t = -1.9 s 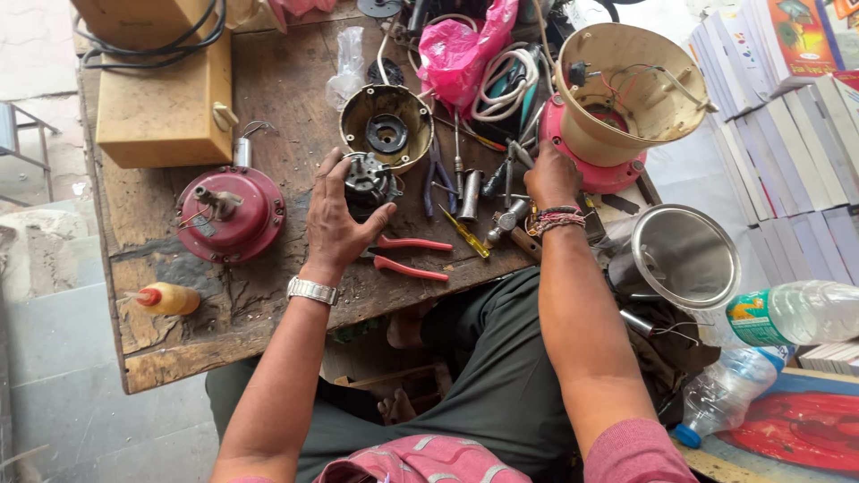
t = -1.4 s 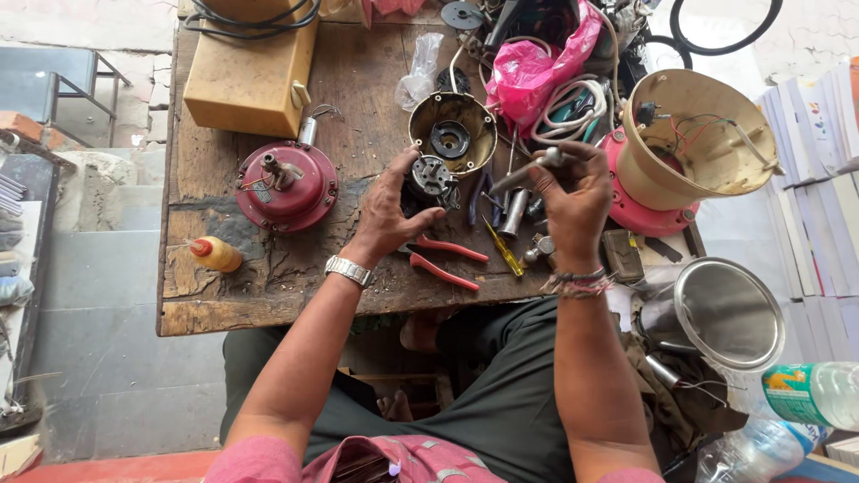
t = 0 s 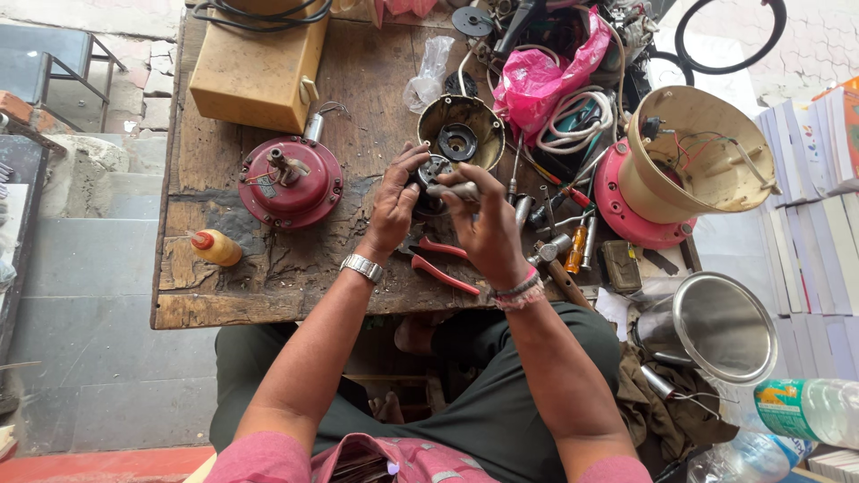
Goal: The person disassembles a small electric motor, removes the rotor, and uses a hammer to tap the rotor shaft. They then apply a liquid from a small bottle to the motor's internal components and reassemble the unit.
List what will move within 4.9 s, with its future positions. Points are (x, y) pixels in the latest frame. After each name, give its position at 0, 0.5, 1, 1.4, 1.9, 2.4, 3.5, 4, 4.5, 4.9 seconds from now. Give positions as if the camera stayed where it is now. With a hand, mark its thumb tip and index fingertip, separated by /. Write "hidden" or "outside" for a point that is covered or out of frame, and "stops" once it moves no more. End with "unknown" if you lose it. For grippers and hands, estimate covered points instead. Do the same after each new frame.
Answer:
metal T-handle socket wrench: (454, 190) (447, 191) (447, 180) (443, 194) (441, 185) (482, 171) (467, 162) (473, 164) (481, 163) (446, 187)
left hand: (415, 186)/(430, 152) (413, 186)/(429, 149) (414, 185)/(428, 146) (413, 181)/(425, 141) (413, 182)/(425, 143) (393, 176)/(413, 146) (400, 180)/(419, 155) stops
right hand: (445, 198)/(463, 168) (438, 201)/(447, 170) (440, 198)/(453, 167) (437, 198)/(444, 169) (437, 206)/(436, 177) (477, 174)/(505, 141) (465, 168)/(477, 137) (467, 162)/(485, 135) (472, 164)/(491, 131) (440, 193)/(456, 166)

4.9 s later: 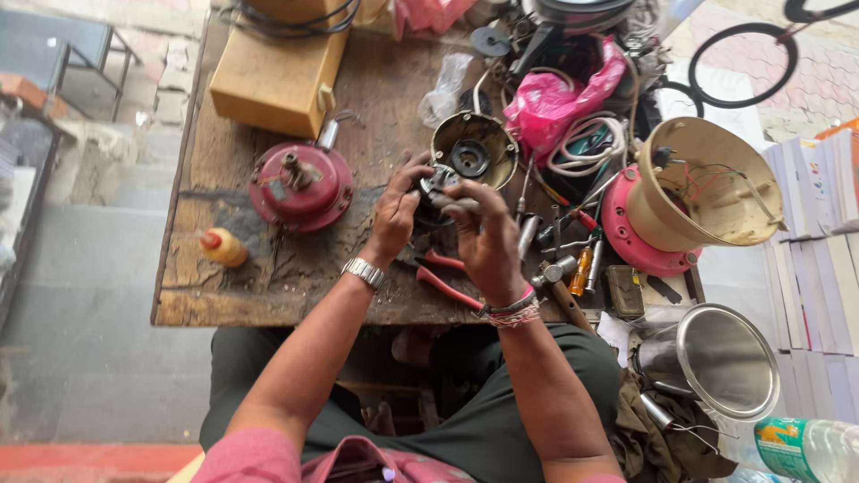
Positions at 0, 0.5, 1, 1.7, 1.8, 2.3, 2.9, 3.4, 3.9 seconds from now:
metal T-handle socket wrench: (456, 203) (456, 199) (483, 194) (506, 189) (501, 190) (488, 196) (479, 198) (467, 203) (456, 207)
left hand: (412, 196)/(433, 172) (417, 194)/(438, 170) (420, 195)/(440, 174) (417, 202)/(437, 174) (419, 205)/(436, 174) (429, 207)/(441, 172) (422, 192)/(441, 172) (425, 203)/(439, 178) (424, 200)/(439, 176)
right hand: (450, 208)/(468, 183) (447, 203)/(456, 186) (473, 191)/(490, 180) (502, 185)/(536, 157) (497, 187)/(530, 158) (479, 193)/(507, 162) (472, 197)/(496, 166) (459, 204)/(479, 172) (453, 211)/(461, 193)

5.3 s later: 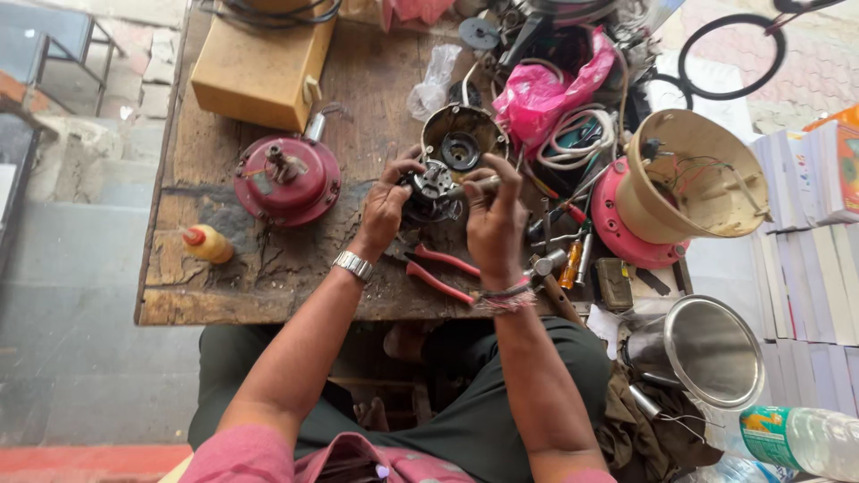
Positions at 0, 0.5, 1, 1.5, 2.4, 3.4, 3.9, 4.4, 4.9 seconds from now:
metal T-handle socket wrench: (475, 186) (483, 183) (498, 183) (480, 186) (502, 179) (495, 183) (485, 182) (489, 184) (493, 184)
left hand: (407, 188)/(427, 168) (413, 190)/(429, 169) (426, 204)/(427, 171) (420, 203)/(425, 169) (419, 200)/(426, 168) stops
right hand: (474, 179)/(498, 154) (480, 184)/(492, 160) (494, 177)/(524, 149) (478, 179)/(501, 152) (490, 174)/(511, 157) (494, 178)/(525, 153) (480, 184)/(496, 164) (483, 178)/(507, 154) (488, 177)/(516, 151)

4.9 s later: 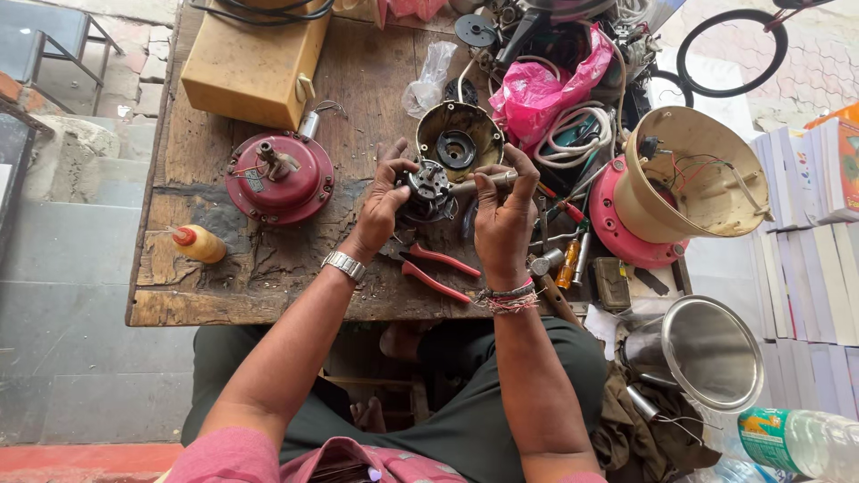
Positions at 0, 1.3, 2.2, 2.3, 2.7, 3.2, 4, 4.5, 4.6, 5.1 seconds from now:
metal T-handle socket wrench: (483, 181) (486, 180) (491, 175) (491, 176) (479, 181) (475, 182) (502, 177) (481, 179) (498, 179) (502, 183)
right hand: (479, 174)/(506, 147) (482, 170)/(509, 149) (493, 172)/(525, 148) (493, 173)/(523, 150) (474, 177)/(499, 157) (474, 172)/(499, 151) (498, 174)/(534, 149) (476, 175)/(497, 156) (486, 170)/(499, 157) (496, 172)/(522, 143)

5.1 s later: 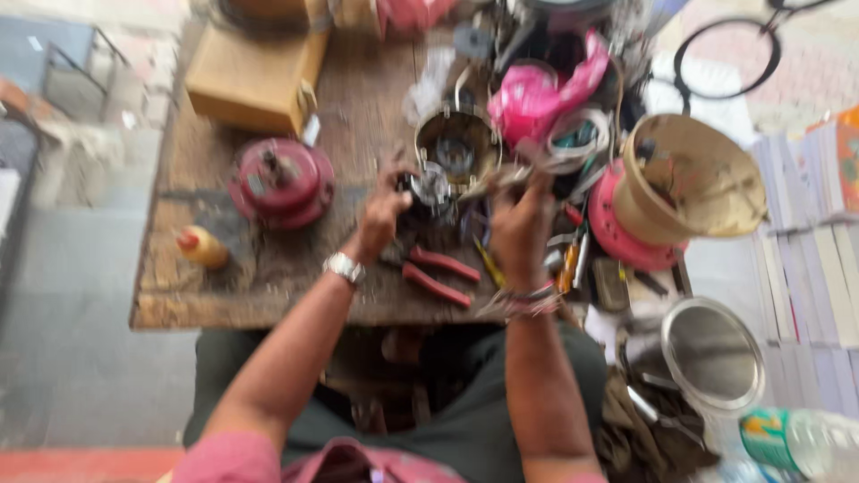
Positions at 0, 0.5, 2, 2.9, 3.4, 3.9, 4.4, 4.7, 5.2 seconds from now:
small electric motor with wires: (428, 193) (423, 201) (441, 221) (428, 154) (437, 165) stops
metal T-handle socket wrench: (497, 182) (577, 217) (564, 237) stops
left hand: (409, 198)/(421, 167) (420, 225)/(419, 183) (398, 232)/(427, 250) (433, 182)/(403, 108) (438, 188)/(411, 115) (430, 185)/(417, 123) stops
right hand: (493, 175)/(517, 145) (580, 225)/(585, 217) (437, 242)/(465, 201) (433, 232)/(483, 170) (474, 210)/(479, 173) (464, 213)/(476, 177) (456, 216)/(473, 180) stops

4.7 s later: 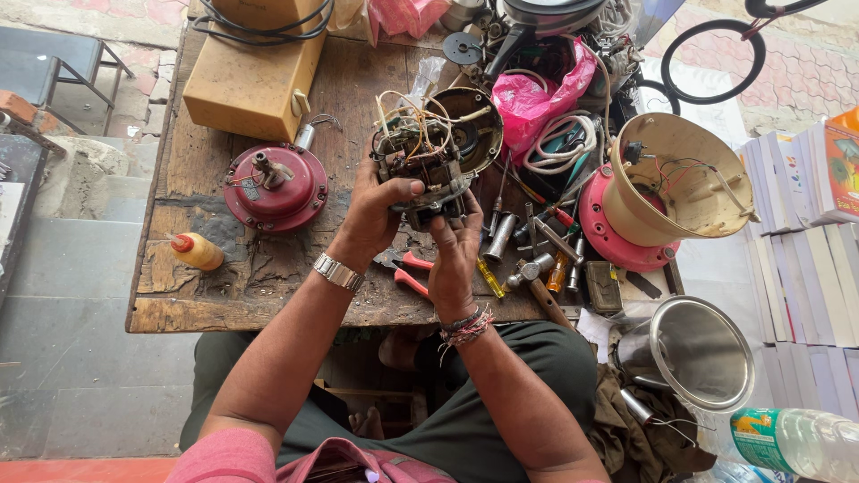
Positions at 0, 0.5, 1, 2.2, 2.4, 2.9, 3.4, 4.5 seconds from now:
small electric motor with wires: (420, 166) (420, 170) (411, 174) (400, 248) (408, 241) (412, 236) (411, 238) (400, 161)
yellow oil bottle with red cap: (196, 251) (196, 251) (196, 251) (196, 251) (196, 251) (187, 248) (449, 157) (514, 180)
left hand: (416, 186)/(403, 127) (415, 189)/(399, 127) (403, 191)/(397, 143) (400, 241)/(397, 221) (403, 234)/(401, 211) (400, 221)/(414, 210) (395, 226)/(410, 214) (394, 149)/(392, 130)
right hand: (439, 220)/(461, 185) (439, 220)/(464, 183) (426, 218)/(458, 179) (492, 218)/(502, 200) (423, 229)/(422, 216) (185, 281)/(177, 221) (442, 189)/(455, 163) (511, 189)/(554, 156)

